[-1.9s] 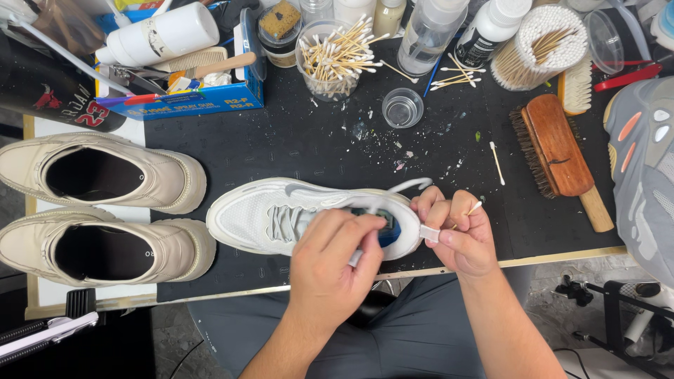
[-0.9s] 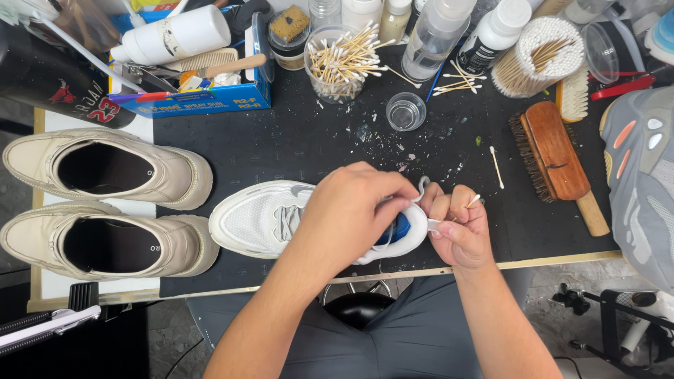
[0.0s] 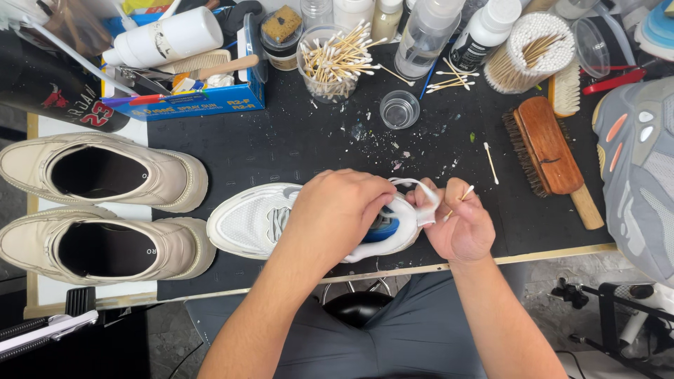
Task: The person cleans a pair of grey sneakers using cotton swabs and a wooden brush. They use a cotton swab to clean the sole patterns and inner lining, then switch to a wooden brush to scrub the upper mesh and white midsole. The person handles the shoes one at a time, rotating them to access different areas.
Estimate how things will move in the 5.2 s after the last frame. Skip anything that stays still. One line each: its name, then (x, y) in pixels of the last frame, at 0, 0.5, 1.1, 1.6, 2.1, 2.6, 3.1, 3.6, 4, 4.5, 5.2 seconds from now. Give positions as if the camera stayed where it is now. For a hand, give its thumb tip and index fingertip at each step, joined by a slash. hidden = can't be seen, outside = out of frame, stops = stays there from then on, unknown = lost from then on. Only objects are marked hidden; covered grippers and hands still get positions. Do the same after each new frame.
white running sneaker: (295, 218) (301, 224) (297, 219) (293, 220) (312, 227) (258, 213) (273, 219) (275, 221) (275, 223) stops
cotton swab: (459, 202) (453, 181) (421, 107) (412, 110) (417, 113) (459, 116) (431, 189) (430, 192) stops
left hand: (391, 198)/(392, 195) (363, 240)/(361, 234) (391, 288)/(384, 249) (375, 239)/(368, 210) (322, 261)/(318, 184) (271, 235)/(296, 171) (321, 240)/(356, 184) (326, 240)/(358, 185) (327, 240)/(357, 187) (329, 240)/(357, 188) (333, 242)/(357, 189)
right hand: (464, 205)/(457, 216) (455, 178)/(441, 174) (422, 108)/(422, 80) (411, 113)/(416, 91) (413, 113)/(425, 91) (457, 119)/(471, 101) (431, 193)/(438, 184) stops

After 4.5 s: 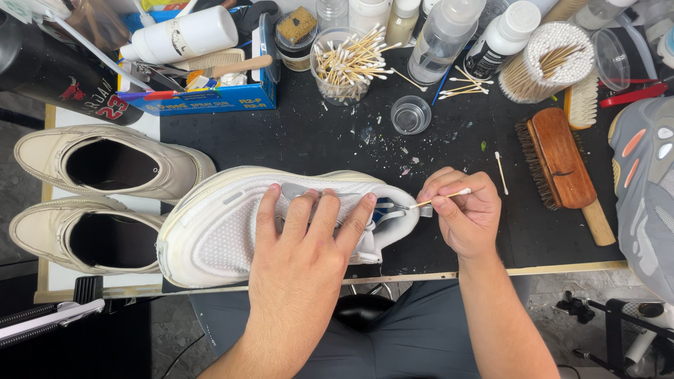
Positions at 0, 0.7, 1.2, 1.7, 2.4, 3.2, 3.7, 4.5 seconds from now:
white running sneaker: (284, 224) (287, 226) (287, 228) (287, 229) (348, 230) (333, 231) (336, 219) hidden
cotton swab: (439, 199) (440, 202) (440, 199) (438, 198) (488, 167) (502, 173) stops
left hand: (337, 242)/(367, 192) (341, 243)/(367, 193) (342, 245)/(365, 195) (344, 247)/(365, 195) (350, 249)/(381, 196) (401, 261)/(393, 220) (358, 248)/(331, 195) (366, 233)/(364, 224)
right hand: (436, 201)/(446, 194) (435, 201)/(448, 196) (435, 200)/(449, 195) (433, 200)/(449, 195) (484, 164)/(492, 159) (440, 206)/(413, 165) (388, 288)/(410, 227) unknown

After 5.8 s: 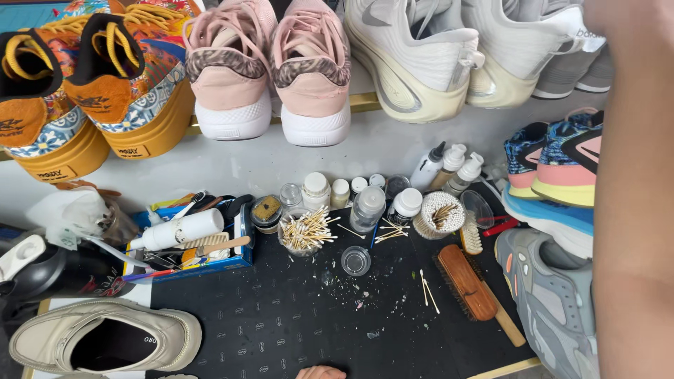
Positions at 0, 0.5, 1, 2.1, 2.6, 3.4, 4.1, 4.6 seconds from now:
grey New Balance sneaker: (560, 61) (553, 14) (453, 256) outside outside outside outside outside
grey New Balance sneaker: (596, 72) (599, 9) (529, 248) (297, 335) (297, 335) (296, 340) (322, 349) (319, 346)
left hand: (342, 368)/(339, 369) (344, 373)/(337, 372) outside outside/(187, 369) outside outside/(214, 343) (246, 321)/(208, 296) (223, 325)/(225, 319)
right hand: outside outside (510, 346)/(537, 331) (348, 300)/(365, 264) (336, 279)/(352, 249) outside/(339, 355) outside/(368, 369) outside/(362, 361)

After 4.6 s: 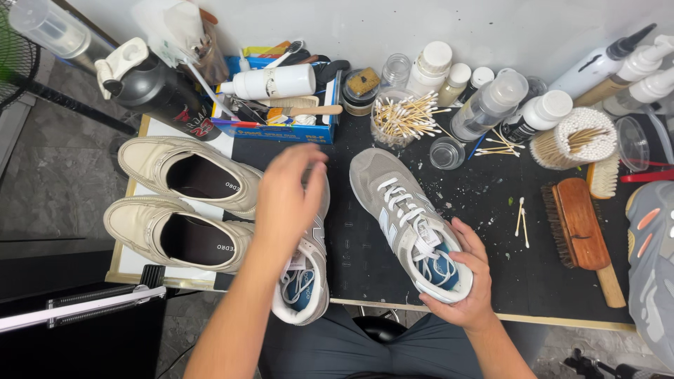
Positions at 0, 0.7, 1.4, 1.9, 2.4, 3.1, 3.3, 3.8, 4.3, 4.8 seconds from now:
grey New Balance sneaker: (411, 224) (421, 225) (393, 227) (390, 234) (395, 218) (394, 221) (393, 217) (391, 209) stops
small clear plastic cup: (447, 153) (447, 153) (447, 153) (477, 159) (502, 167) stops
long pale wooden brush: (608, 281) (608, 281) (608, 281) (608, 281) (609, 270) (610, 255) (645, 236) (465, 263) (450, 261) (447, 245)
left hand: (318, 170)/(319, 167) (423, 301)/(415, 269) (424, 306)/(415, 282) (426, 304)/(415, 288) (397, 288)/(376, 270) (386, 263)/(387, 266) (394, 263)/(391, 266) (402, 252)/(404, 251) (397, 245)/(397, 257) (396, 247)/(389, 264)
right hand: (419, 293)/(452, 253) (503, 265)/(513, 250) (452, 183)/(492, 159) (455, 171)/(491, 157) (615, 218)/(621, 208) (608, 243)/(620, 224) (637, 258)/(653, 247) (459, 274)/(458, 242) (440, 270)/(437, 239) (436, 265)/(434, 234)

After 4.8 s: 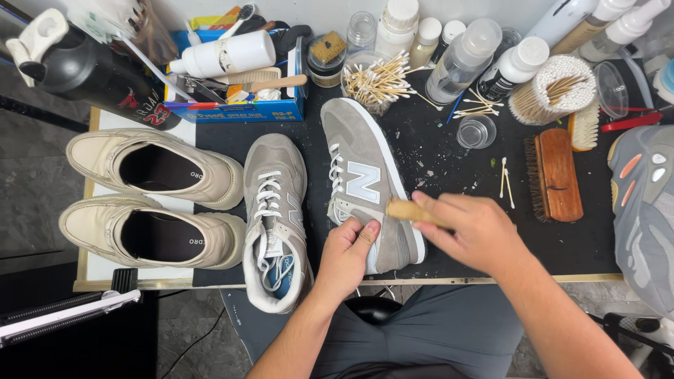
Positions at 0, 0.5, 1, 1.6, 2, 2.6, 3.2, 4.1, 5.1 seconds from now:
grey New Balance sneaker: (368, 185) (365, 184) (369, 179) (369, 183) (369, 181) (368, 183) (373, 183) (375, 181) (385, 176)
long pale wooden brush: (427, 215) (431, 255) (431, 247) (426, 276) (416, 251) (416, 249) (410, 253) (422, 255) (430, 291)
left hand: (377, 223)/(372, 241) (381, 224)/(382, 234) (387, 218)/(384, 242) (385, 219)/(393, 229) (386, 216)/(389, 238) (384, 218)/(384, 240) (389, 219)/(389, 245) (392, 218)/(393, 245) (402, 210)/(397, 238)
right hand: (417, 237)/(412, 206) (422, 269)/(428, 224) (419, 259)/(426, 219) (411, 282)/(424, 242) (405, 267)/(418, 229) (406, 263)/(416, 226) (402, 270)/(415, 234) (408, 269)/(421, 235) (419, 294)/(434, 269)

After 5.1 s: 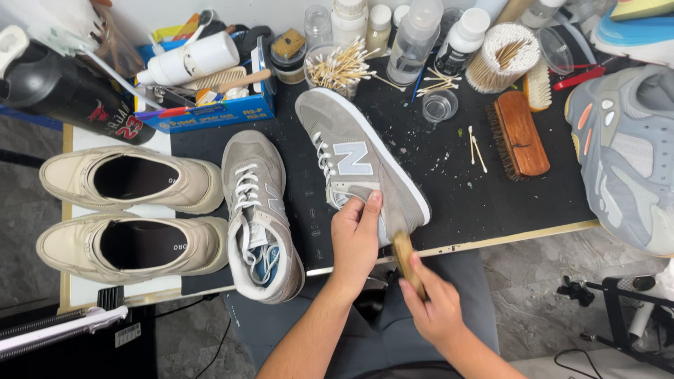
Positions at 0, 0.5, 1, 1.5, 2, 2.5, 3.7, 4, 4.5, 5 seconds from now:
grey New Balance sneaker: (358, 162) (354, 169) (350, 171) (346, 170) (346, 175) (345, 181) (351, 208) (351, 207) (354, 201) (367, 204)
long pale wooden brush: (411, 268) (397, 219) (399, 235) (399, 213) (402, 236) (405, 260) (402, 258) (419, 314) (415, 254) (435, 247)
left hand: (377, 193)/(376, 221) (371, 202)/(376, 227) (370, 206)/(376, 232) (372, 205)/(372, 232) (370, 210)/(372, 236) (369, 221)/(375, 238) (376, 244)/(382, 260) (374, 240)/(378, 258) (377, 237)/(380, 255) (417, 283)/(408, 268)
right hand: (403, 275)/(414, 248) (391, 245)/(401, 207) (390, 257)/(401, 221) (390, 236)/(400, 199) (395, 254)/(404, 216) (403, 292)/(406, 249) (403, 295)/(406, 255) (416, 331)/(418, 290) (421, 293)/(419, 248) (434, 276)/(442, 240)

